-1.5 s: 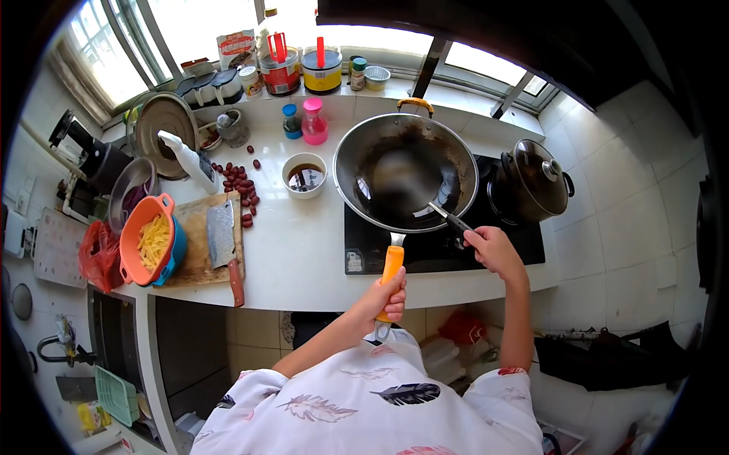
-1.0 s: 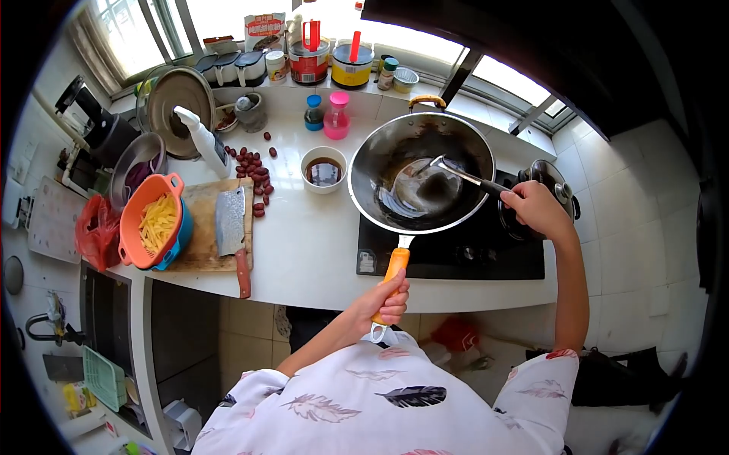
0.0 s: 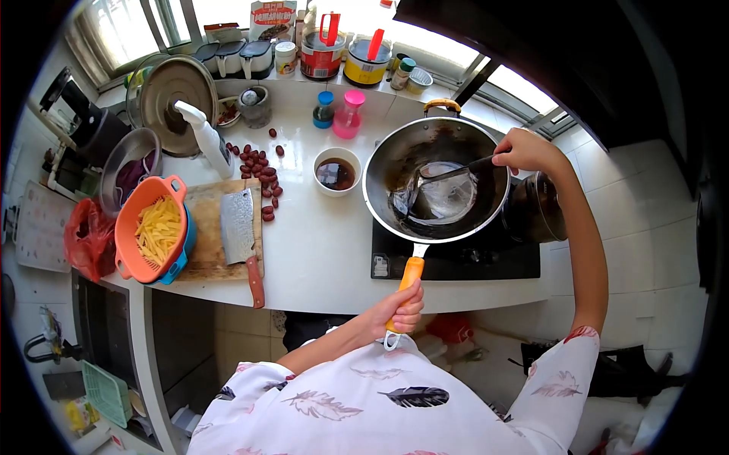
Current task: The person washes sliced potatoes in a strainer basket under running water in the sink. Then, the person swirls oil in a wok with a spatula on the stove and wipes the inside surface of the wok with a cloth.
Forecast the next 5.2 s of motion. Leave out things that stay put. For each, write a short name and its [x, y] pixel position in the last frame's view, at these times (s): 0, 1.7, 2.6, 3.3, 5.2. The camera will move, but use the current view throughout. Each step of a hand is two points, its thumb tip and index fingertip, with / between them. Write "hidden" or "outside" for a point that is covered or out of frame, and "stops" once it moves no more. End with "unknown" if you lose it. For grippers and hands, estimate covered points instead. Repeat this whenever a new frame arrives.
black wok with orange handle: [436, 181] [417, 160] stops
metal spatula with black handle: [453, 173] [441, 140] [415, 144] [432, 146] [397, 125]
left hand: [416, 281]/[410, 300] [395, 262]/[387, 282] [394, 261]/[383, 282] stops
right hand: [498, 161]/[501, 164] [477, 126]/[492, 144] [446, 119]/[457, 123] [469, 115]/[481, 122] [434, 89]/[451, 97]

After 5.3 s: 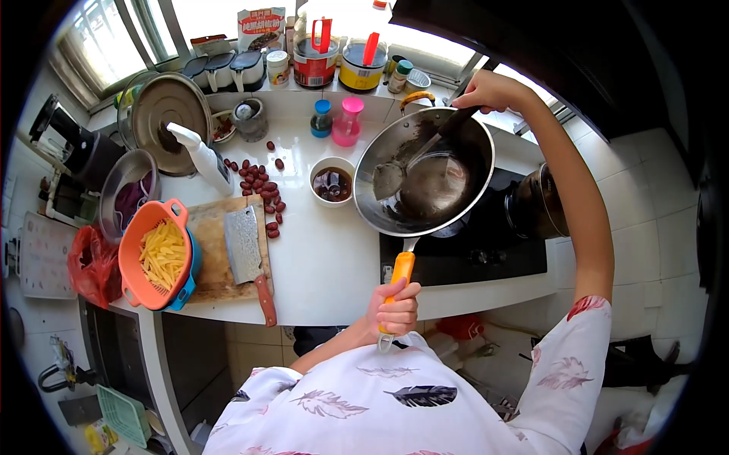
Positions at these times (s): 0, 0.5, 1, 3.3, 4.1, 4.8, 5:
metal spatula with black handle: [426, 147] [420, 143] [454, 133] [419, 148] [427, 149] [374, 138] [425, 136]
right hand: [454, 105]/[473, 110] [440, 107]/[460, 110] [479, 79]/[498, 80] [440, 109]/[460, 111] [446, 106]/[464, 109] [413, 90]/[436, 98] [460, 83]/[480, 88]

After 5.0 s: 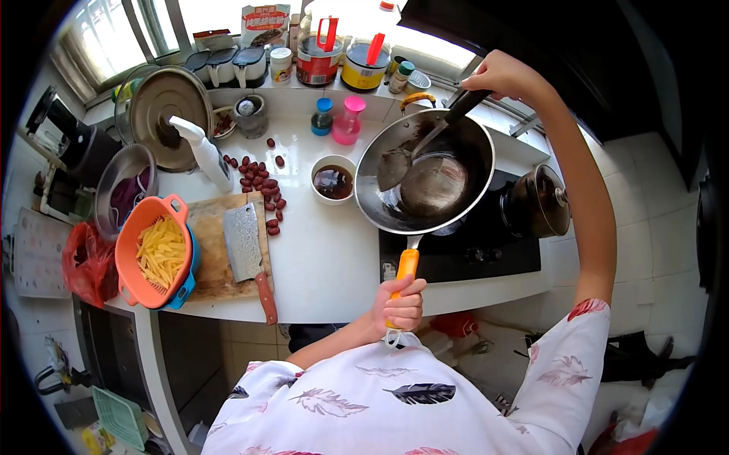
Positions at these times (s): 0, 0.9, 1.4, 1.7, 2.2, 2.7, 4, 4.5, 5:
metal spatula with black handle: [431, 136] [396, 147] [445, 135] [417, 145] [414, 140] [422, 155] [389, 137] [439, 146] [383, 136]
right hand: [466, 86]/[484, 92] [415, 109]/[426, 109] [469, 92]/[479, 96] [443, 109]/[449, 112] [456, 98]/[466, 107] [455, 116]/[462, 121] [428, 95]/[435, 102] [462, 107]/[469, 111] [430, 94]/[439, 103]

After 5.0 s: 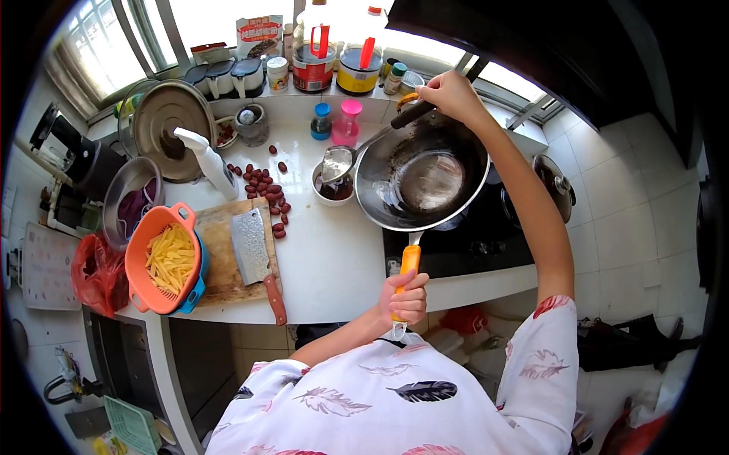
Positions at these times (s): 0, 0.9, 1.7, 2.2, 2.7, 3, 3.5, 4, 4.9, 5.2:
black wok with orange handle: [421, 173] [436, 184] [439, 185] [439, 188] [441, 186] [443, 185] [443, 183] [446, 175] stops
metal spatula with black handle: [378, 135] [496, 167] [462, 193] [507, 222] [477, 225] [510, 219] [469, 209] [481, 210] [329, 221] [326, 223]
left hand: [414, 269]/[404, 289] [449, 290]/[434, 299] [446, 289]/[433, 298] [433, 297]/[422, 305] [438, 290]/[426, 300] [443, 283]/[432, 294] [442, 281]/[430, 290] [435, 261]/[448, 278] [344, 279]/[338, 274] [329, 274]/[321, 271]
right hand: [420, 92]/[430, 100] [543, 158]/[540, 169] [504, 212]/[504, 217] [540, 239]/[538, 244] [518, 240]/[516, 243] [536, 234]/[536, 240] [504, 226]/[508, 232] [518, 247]/[511, 257] [347, 283]/[342, 294] [358, 295]/[350, 298]

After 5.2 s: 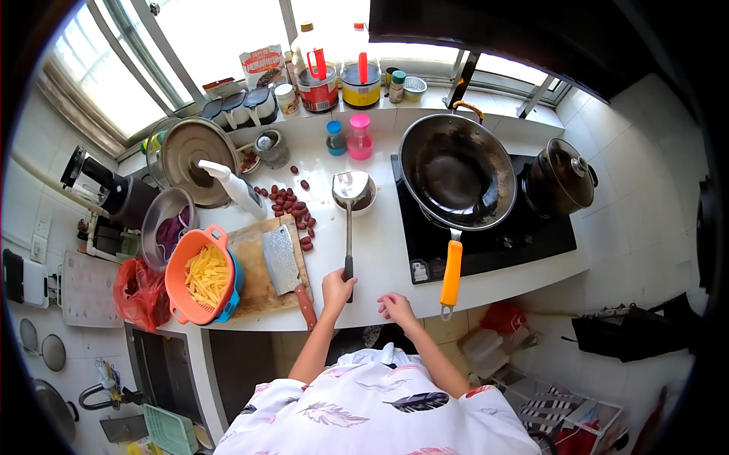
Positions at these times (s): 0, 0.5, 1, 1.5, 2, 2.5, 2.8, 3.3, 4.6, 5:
metal spatula with black handle: [349, 232] [348, 223] [370, 228] [346, 225] [366, 216] [540, 355] [567, 384] [579, 386] [587, 372] [590, 373]
light blue cloth: hidden hidden hidden hidden hidden hidden hidden hidden [623, 400] [594, 376]
left hand: [355, 280]/[348, 278] [353, 270]/[346, 266] [358, 274]/[351, 269] [347, 276]/[342, 271] [364, 281]/[362, 280] [501, 376]/[496, 376] [534, 406]/[530, 407] [553, 407]/[551, 407] [565, 388]/[562, 390] [569, 388]/[564, 392]
right hand: [384, 299]/[378, 302] [381, 309]/[375, 312] [380, 307]/[375, 311] [375, 304]/[371, 308] [391, 334]/[388, 336] [498, 416]/[498, 414] [580, 427]/[585, 424] [590, 401]/[587, 401] [614, 401]/[614, 404] [590, 377]/[588, 379]

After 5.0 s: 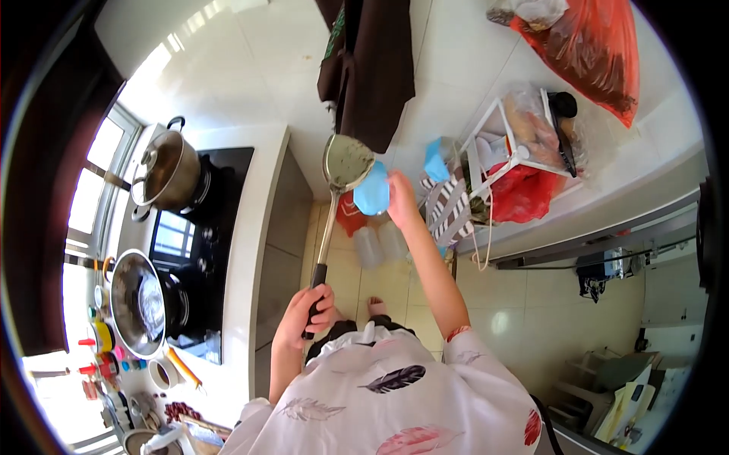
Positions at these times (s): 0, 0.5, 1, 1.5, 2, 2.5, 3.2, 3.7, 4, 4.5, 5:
metal spatula with black handle: [328, 230] [321, 262] [309, 285] [215, 356] [149, 414] [148, 412] [133, 354] [137, 388] stops
light blue cloth: [371, 189] [369, 207] [346, 222] [237, 258] [124, 318] [139, 320] [120, 330] [144, 309] [149, 304] [145, 312] [147, 313]
left hand: [321, 288]/[322, 299] [321, 313]/[324, 322] [324, 344]/[325, 351] [259, 406]/[264, 405] [190, 441]/[194, 438] [182, 431]/[187, 432] [158, 366]/[160, 364] [160, 395]/[161, 394] [162, 401]/[163, 400] stops
right hand: [390, 178]/[392, 182] [381, 183]/[376, 183] [360, 191]/[345, 192] [242, 229]/[229, 226] [123, 303]/[123, 300] [139, 306]/[142, 308] [143, 356]/[164, 365] [150, 279]/[144, 278] [149, 281]/[148, 279] [139, 304]/[139, 298] [150, 300]/[145, 301]

